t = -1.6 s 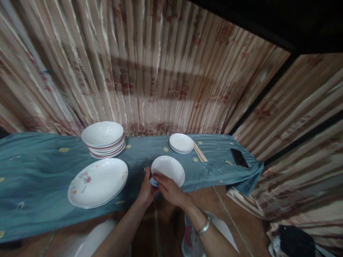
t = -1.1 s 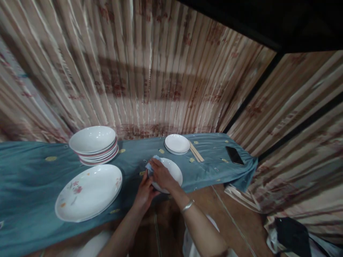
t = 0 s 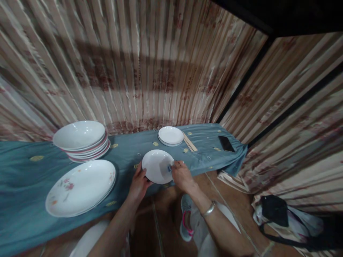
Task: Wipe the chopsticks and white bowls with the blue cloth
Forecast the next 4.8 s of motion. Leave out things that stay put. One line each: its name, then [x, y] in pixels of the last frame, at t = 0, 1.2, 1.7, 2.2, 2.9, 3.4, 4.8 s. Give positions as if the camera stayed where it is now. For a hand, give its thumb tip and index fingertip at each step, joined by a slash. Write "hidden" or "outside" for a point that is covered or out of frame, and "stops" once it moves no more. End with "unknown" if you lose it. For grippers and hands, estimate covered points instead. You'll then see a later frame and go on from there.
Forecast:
small white shallow bowl: [159, 167] [160, 167] [157, 167] [159, 166] [151, 158] [159, 157] [156, 159]
light blue cloth: [170, 168] [145, 164] [160, 160] [156, 180] [180, 157] hidden hidden
left hand: [150, 168]/[145, 159] [147, 168]/[143, 161] [148, 168]/[143, 161] [148, 168]/[144, 160] [141, 162]/[138, 154] [147, 162]/[144, 155] [146, 157]/[146, 158]
right hand: [173, 172]/[172, 171] [150, 164]/[147, 164] [163, 161]/[160, 161] [158, 180]/[154, 182] [179, 153]/[178, 154] unknown

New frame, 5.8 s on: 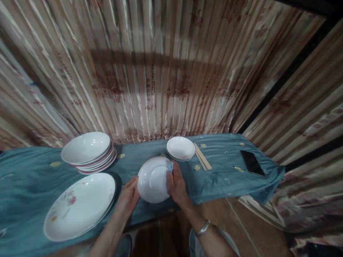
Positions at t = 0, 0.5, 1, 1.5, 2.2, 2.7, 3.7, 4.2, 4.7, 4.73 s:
light blue cloth: [171, 168] [168, 180] [160, 174] [165, 176] [157, 188] [152, 163] [171, 183] [155, 194] [146, 186] [145, 185]
left hand: [142, 177]/[141, 178] [141, 180]/[142, 177] [143, 180]/[142, 181] [142, 177]/[141, 178] [138, 172]/[145, 170] unknown
right hand: [170, 173]/[172, 161] [162, 192]/[166, 175] [148, 183]/[152, 167] [163, 184]/[165, 170] [152, 206]/[148, 189] [148, 180]/[145, 166] [168, 192]/[175, 178] [151, 209]/[154, 192] [147, 202]/[139, 187] [146, 201]/[137, 187]

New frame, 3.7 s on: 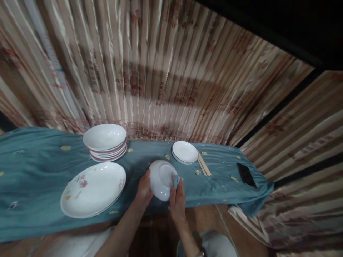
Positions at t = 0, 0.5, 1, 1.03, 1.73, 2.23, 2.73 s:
light blue cloth: [176, 181] [162, 188] [156, 179] [155, 178] [149, 161] [159, 157] [172, 164]
right hand: [172, 189]/[180, 178] [158, 202]/[163, 186] [155, 194]/[149, 179] [155, 193]/[149, 179] [149, 169]/[145, 162] [161, 159]/[156, 159] [172, 165]/[170, 163]

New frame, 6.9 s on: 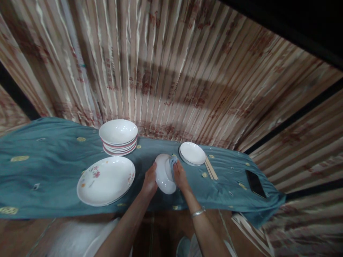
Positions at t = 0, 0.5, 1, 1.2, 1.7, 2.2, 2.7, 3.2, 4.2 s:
small white shallow bowl: [166, 173] [167, 172] [165, 168] [171, 167] [176, 171] [178, 174] [182, 178] [193, 169] [200, 155]
light blue cloth: [173, 163] [177, 167] [174, 169] [172, 177] [179, 201] [189, 206] [195, 199] [201, 194] [198, 174]
right hand: [174, 163]/[172, 156] [178, 169]/[178, 162] [175, 168]/[174, 164] [175, 171]/[169, 168] [181, 176]/[177, 179] [187, 183]/[183, 184] unknown

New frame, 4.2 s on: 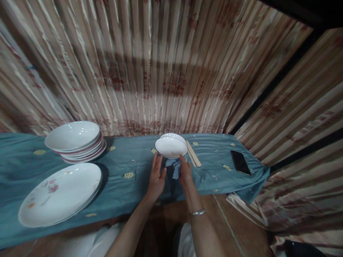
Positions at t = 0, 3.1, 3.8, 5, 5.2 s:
light blue cloth: [175, 166] [100, 189] [94, 198] [165, 184] [164, 184]
white plate with flower pattern: [61, 193] [65, 195] [50, 204] [144, 173] [143, 173]
left hand: [165, 167]/[163, 155] [42, 213]/[29, 202] [15, 228]/[0, 217] [132, 183]/[123, 168] [131, 182]/[123, 169]
right hand: [180, 155]/[179, 158] [94, 189]/[96, 184] [87, 194]/[90, 183] [163, 177]/[162, 172] [162, 176]/[161, 172]

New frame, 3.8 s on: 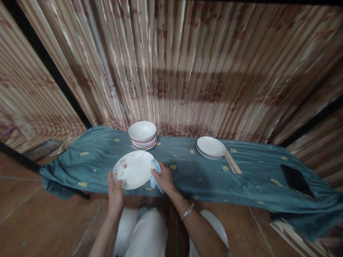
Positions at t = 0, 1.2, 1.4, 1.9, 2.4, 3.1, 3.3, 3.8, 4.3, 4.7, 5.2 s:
light blue cloth: [155, 173] [206, 178] [205, 178] [205, 158] [192, 163] [183, 169] [181, 167] [182, 153] [195, 155] [200, 165] [194, 178]
white plate with flower pattern: [134, 169] [189, 165] [188, 165] [190, 166] [189, 165] [191, 165] stops
left hand: [121, 177]/[111, 170] [178, 170]/[170, 158] [178, 170]/[169, 159] [180, 170]/[173, 157] [179, 165]/[175, 158] [178, 161]/[175, 157] stops
right hand: [153, 169]/[152, 163] [205, 171]/[202, 167] [203, 171]/[201, 168] [202, 161]/[207, 154] [199, 166]/[193, 159] [189, 176]/[181, 175] [184, 172]/[176, 167] [183, 161]/[179, 152] [193, 165]/[191, 157] [201, 171]/[198, 170] [196, 178]/[190, 178]

